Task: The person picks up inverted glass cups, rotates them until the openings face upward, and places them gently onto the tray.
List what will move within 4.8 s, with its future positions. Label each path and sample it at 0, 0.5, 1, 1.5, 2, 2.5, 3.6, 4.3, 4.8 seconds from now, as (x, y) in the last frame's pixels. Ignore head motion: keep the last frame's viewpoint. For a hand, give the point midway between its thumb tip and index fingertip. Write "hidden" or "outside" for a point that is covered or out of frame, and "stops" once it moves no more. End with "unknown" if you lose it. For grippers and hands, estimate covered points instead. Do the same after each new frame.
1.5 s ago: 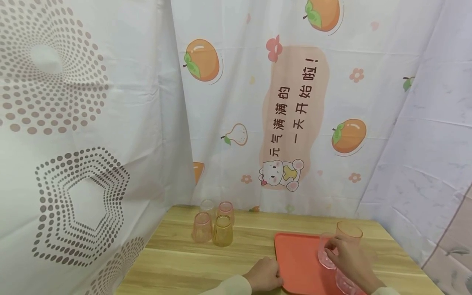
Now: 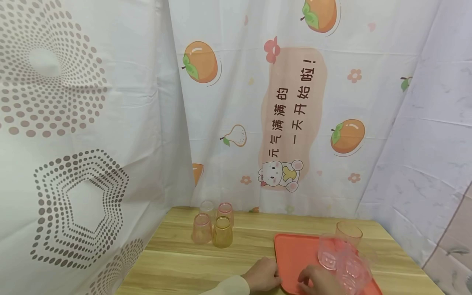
left hand: (275, 285) (275, 285) (270, 283) (256, 269) (242, 242) (227, 224) (225, 229) stops
right hand: (299, 291) outside outside outside stops

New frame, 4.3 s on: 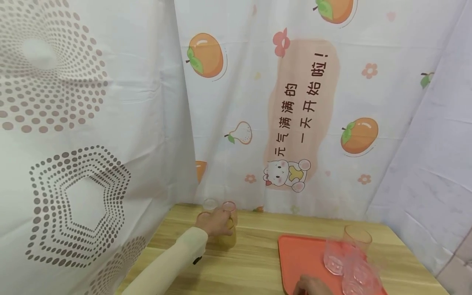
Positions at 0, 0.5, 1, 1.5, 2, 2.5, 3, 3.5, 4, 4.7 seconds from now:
yellow glass cup: (226, 234) (226, 237) (229, 239) (231, 245) (232, 249) (236, 250) (238, 252) (244, 255) (249, 258) (260, 262)
left hand: (228, 229) (227, 231) (230, 233) (231, 235) (232, 239) (236, 239) (237, 241) (241, 242) (245, 246) (249, 247)
right hand: outside outside outside outside outside outside outside outside (276, 284) (273, 280)

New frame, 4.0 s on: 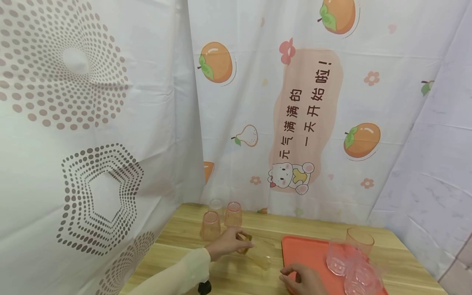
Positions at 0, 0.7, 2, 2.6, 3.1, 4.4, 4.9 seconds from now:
yellow glass cup: (255, 251) (266, 255) (270, 253) (289, 239) (297, 234) (323, 226) (326, 226)
left hand: (250, 243) (254, 244) (257, 252) (266, 273) (279, 282) (283, 286) (282, 287)
right hand: (280, 280) (277, 276) (282, 258) (297, 247) (305, 242) (329, 231) (333, 231)

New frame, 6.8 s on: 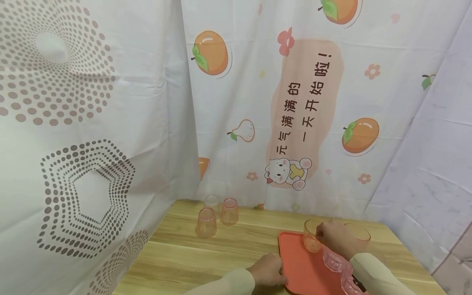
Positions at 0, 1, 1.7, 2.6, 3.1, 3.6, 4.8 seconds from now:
left hand: (282, 287) (280, 285) (278, 288) (262, 266) (243, 245) (225, 226) (206, 217)
right hand: (320, 242) (315, 246) (301, 273) outside stops

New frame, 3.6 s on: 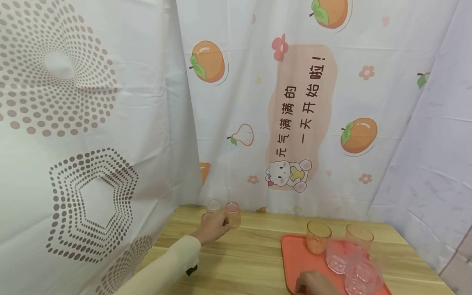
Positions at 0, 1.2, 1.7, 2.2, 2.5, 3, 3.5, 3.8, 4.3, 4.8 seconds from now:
peach-tinted glass cup: (207, 221) (211, 228) (211, 228) (211, 228) (211, 228) (211, 232) (215, 234) (218, 236) (220, 237) (227, 240)
left hand: (226, 229) (208, 221) unknown

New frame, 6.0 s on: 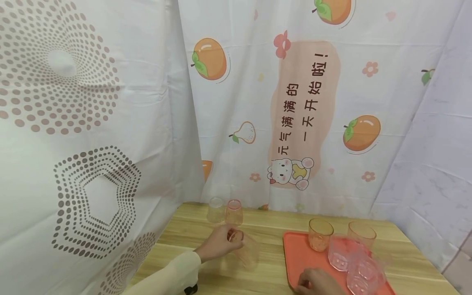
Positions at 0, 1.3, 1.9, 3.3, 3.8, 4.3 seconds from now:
peach-tinted glass cup: (244, 249) (257, 254) (264, 257) (268, 254) (277, 249) (285, 245)
left hand: (241, 241) (252, 247) (254, 249) (255, 254) (254, 270) (263, 279)
right hand: outside (280, 289) (276, 283) (279, 268) (286, 262) (294, 258)

